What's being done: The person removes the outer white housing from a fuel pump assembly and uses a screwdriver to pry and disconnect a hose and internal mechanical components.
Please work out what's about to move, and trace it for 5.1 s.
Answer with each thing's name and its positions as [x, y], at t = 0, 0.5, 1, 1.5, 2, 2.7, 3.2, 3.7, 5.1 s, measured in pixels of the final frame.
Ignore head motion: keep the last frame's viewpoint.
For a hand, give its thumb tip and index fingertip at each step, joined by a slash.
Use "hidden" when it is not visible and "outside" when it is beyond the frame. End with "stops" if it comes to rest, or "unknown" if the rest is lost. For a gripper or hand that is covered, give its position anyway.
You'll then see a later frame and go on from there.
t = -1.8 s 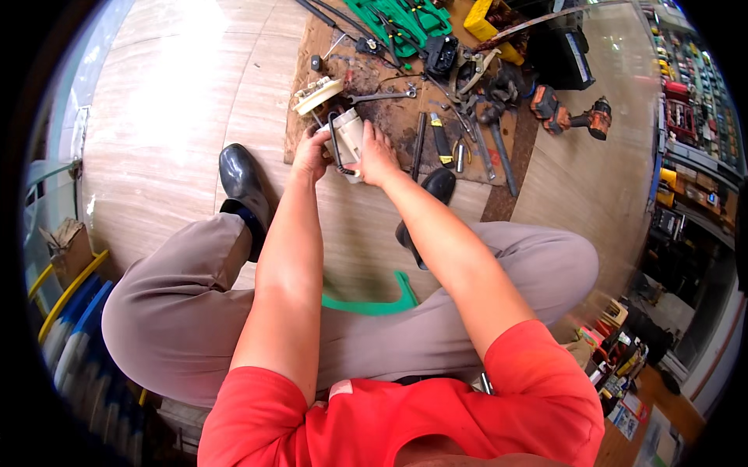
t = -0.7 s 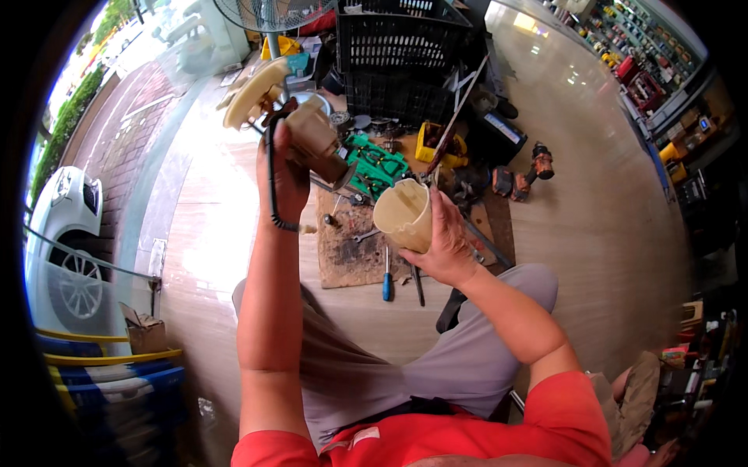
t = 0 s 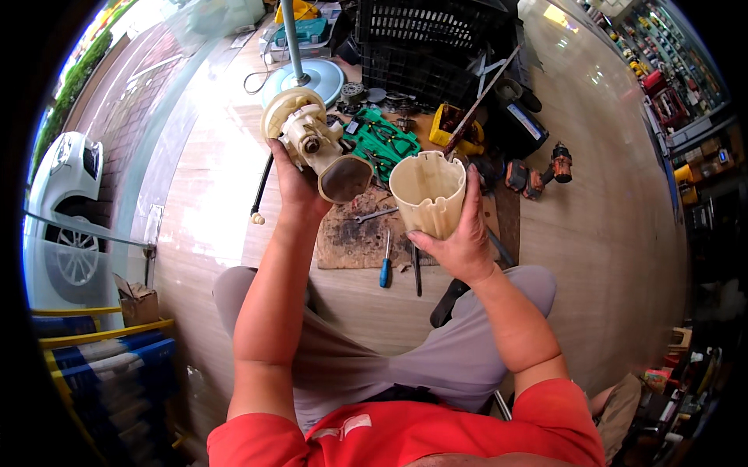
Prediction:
fuel pump assembly with round flange and black hose: [310, 139] [340, 199] [337, 195] [336, 192] stops
white plastic cup-shaped housing: [429, 194] [427, 195] [426, 204] [429, 211] [438, 245] [452, 236] [439, 247] [491, 192] [423, 215]
left hand: [271, 141]/[311, 118] [319, 203]/[346, 187] [311, 204]/[342, 183] [310, 202]/[342, 183] [308, 197]/[344, 173] [303, 198]/[340, 173] stops
right hand: [417, 236]/[473, 168] [418, 220]/[469, 161] [415, 230]/[465, 169] [424, 246]/[468, 179] [431, 264]/[486, 224] [434, 264]/[482, 198] [427, 277]/[494, 221] [529, 187]/[502, 169] [415, 251]/[455, 185]

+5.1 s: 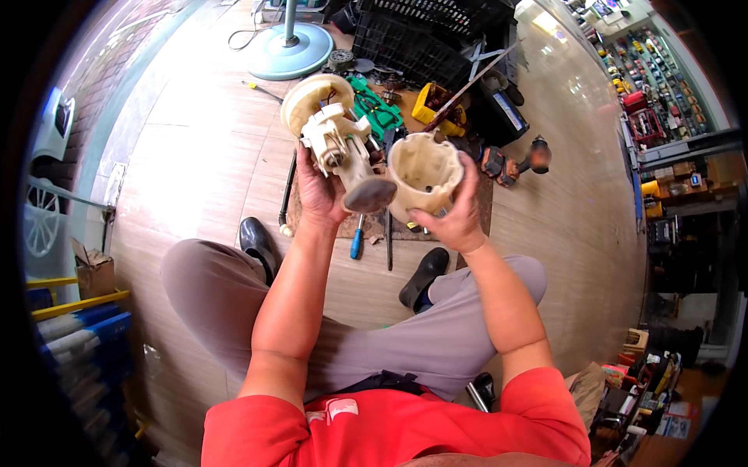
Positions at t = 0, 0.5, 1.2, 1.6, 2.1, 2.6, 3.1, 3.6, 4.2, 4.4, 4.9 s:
fuel pump assembly with round flange and black hose: [332, 137] [337, 132] [305, 145] [324, 144] [346, 147] [351, 157] [349, 147] [347, 155] [349, 161] [355, 148] [368, 143]
white plastic cup-shaped housing: [424, 175] [382, 214] hidden hidden hidden hidden hidden hidden hidden hidden hidden
left hand: [294, 143]/[339, 121] [301, 141]/[339, 121] [265, 156]/[316, 133] [311, 149]/[362, 146] [295, 146]/[373, 135] [298, 151]/[355, 137] [301, 146]/[365, 135] [319, 146]/[374, 147] [324, 161]/[377, 162] [308, 145]/[375, 142] [330, 141]/[369, 125]
right hand: [410, 213]/[461, 149] [384, 236]/[394, 191] [346, 234]/[347, 212] [358, 212]/[363, 194] [386, 223]/[383, 219] [367, 234]/[375, 211] [370, 241]/[375, 215] [371, 249]/[388, 239] [372, 255]/[386, 252] [377, 241]/[384, 231] [404, 202]/[391, 204]

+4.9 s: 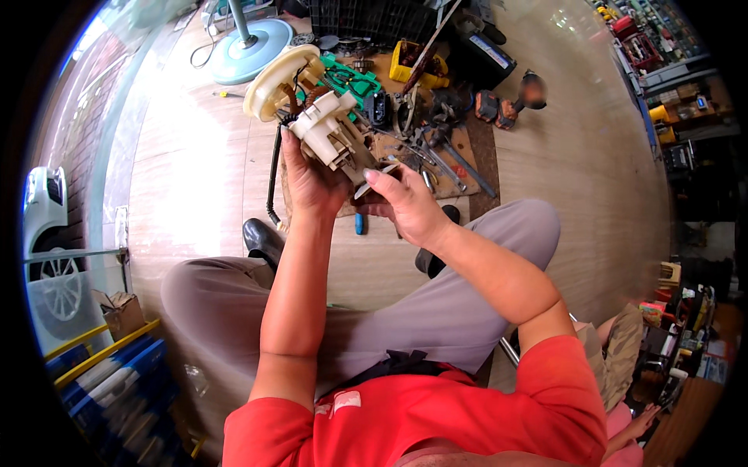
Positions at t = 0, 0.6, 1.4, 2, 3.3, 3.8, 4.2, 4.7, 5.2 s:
fuel pump assembly with round flange and black hose: [319, 120] [332, 119] [326, 117] [329, 127] [348, 123] [372, 123] [370, 119] [368, 129] [376, 136]
left hand: [279, 131]/[320, 102] [297, 129]/[323, 111] [287, 130]/[322, 105] [297, 130]/[330, 113] [329, 155]/[330, 110] [354, 175]/[341, 118] [347, 160]/[340, 112] [337, 128]/[379, 123] [345, 131]/[388, 134]
right hand: [371, 170]/[363, 175] [371, 180]/[378, 155] [361, 193]/[383, 158] [360, 184]/[381, 170] [372, 200]/[389, 155] [383, 197]/[392, 157] [382, 199]/[392, 162] [387, 188]/[389, 151] [385, 182]/[391, 157]

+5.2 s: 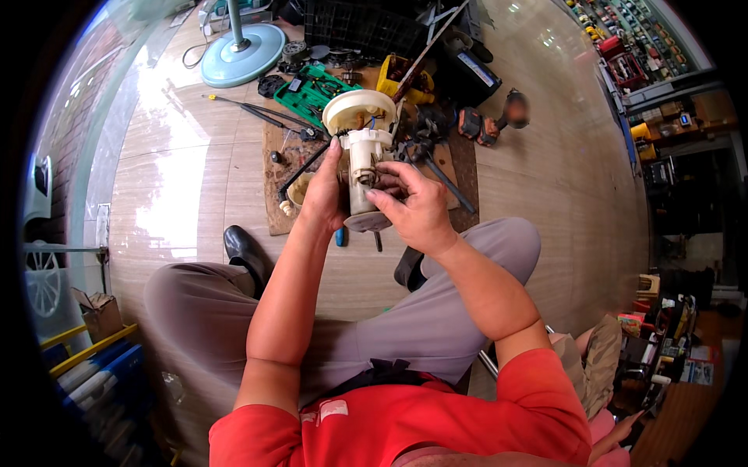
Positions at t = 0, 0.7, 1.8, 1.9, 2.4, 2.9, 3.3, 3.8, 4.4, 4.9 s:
fuel pump assembly with round flange and black hose: [365, 148] [354, 141] [353, 141] [354, 144] [356, 146] [354, 145] [350, 141] [355, 146] [362, 154] [361, 154]
left hand: [334, 142]/[375, 147] [320, 143]/[344, 134] [326, 138]/[360, 132] [326, 140]/[361, 136] [328, 141]/[364, 140] [331, 140]/[360, 136] [335, 141]/[340, 139] [348, 142]/[336, 143] [357, 149]/[346, 151] [357, 148]/[347, 150]
right hand: [372, 195]/[379, 170] [368, 207]/[374, 179] [373, 194]/[377, 166] [374, 193]/[377, 166] [379, 188]/[378, 167] [379, 187]/[380, 169] [375, 193]/[375, 188] [337, 236]/[342, 222] [354, 215]/[341, 223] [356, 222]/[344, 215]

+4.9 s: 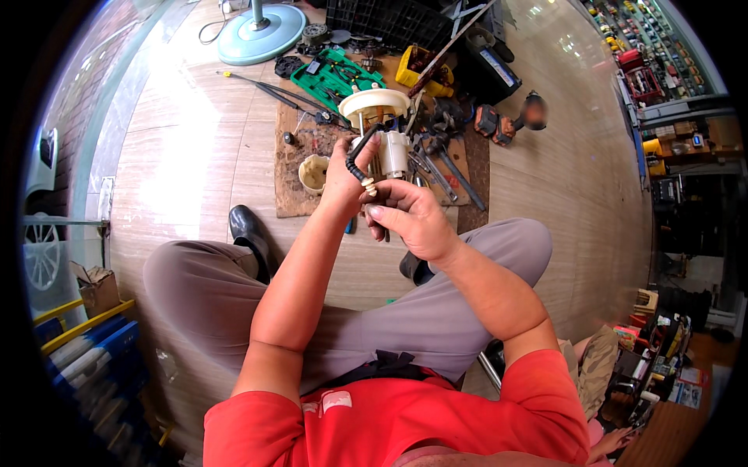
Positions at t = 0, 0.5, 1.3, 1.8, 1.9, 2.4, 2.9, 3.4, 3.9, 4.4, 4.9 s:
fuel pump assembly with round flange and black hose: [382, 140] [378, 137] [422, 128] [444, 123] [442, 126] [440, 120] [448, 116] [456, 130] [447, 117] [459, 111] [465, 111]
left hand: [378, 134]/[365, 135] [373, 131]/[359, 134] [407, 170]/[383, 103] [412, 177]/[397, 104] [407, 167]/[393, 105] [383, 130]/[382, 118] [406, 146]/[415, 158] [423, 173]/[425, 155] [412, 154]/[418, 145] [406, 151]/[414, 150] [419, 173]/[421, 159]
right hand: [373, 209]/[361, 201] [383, 202]/[376, 192] [412, 171]/[434, 130] [443, 163]/[456, 119] [455, 158]/[461, 119] [462, 142]/[458, 119] [477, 138]/[459, 116] [485, 151]/[454, 128] [475, 137]/[456, 115] [481, 132]/[469, 110] [485, 131]/[483, 109]

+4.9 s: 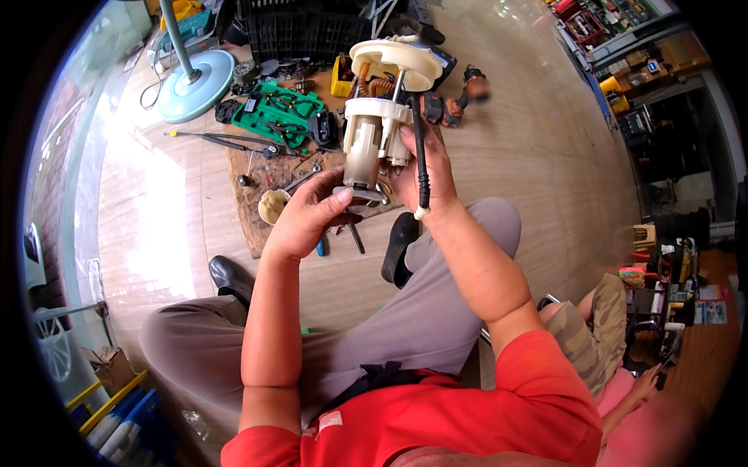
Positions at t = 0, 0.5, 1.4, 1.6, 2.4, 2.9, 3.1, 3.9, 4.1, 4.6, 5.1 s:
fuel pump assembly with round flange and black hose: [381, 113] [378, 116] [398, 128] [407, 133] [405, 132] [398, 142] [394, 144] [388, 134] [386, 136] [371, 139] [363, 139]
left hand: [349, 189]/[356, 172] [377, 212]/[365, 170] [365, 207]/[352, 159] [368, 208]/[355, 159] [367, 208]/[353, 159] [365, 203]/[349, 161] [373, 202]/[354, 162] [374, 211]/[355, 166] [374, 211]/[352, 168] [367, 210]/[358, 171] [350, 190]/[356, 174]
right hand: [406, 126]/[400, 105] [411, 136]/[397, 107] [425, 135]/[405, 104] [428, 133]/[411, 99] [419, 124]/[407, 107] [378, 174]/[384, 134] [374, 185]/[376, 146] [405, 148]/[391, 124] [406, 147]/[389, 120] [393, 137]/[380, 126] [392, 130]/[379, 140]

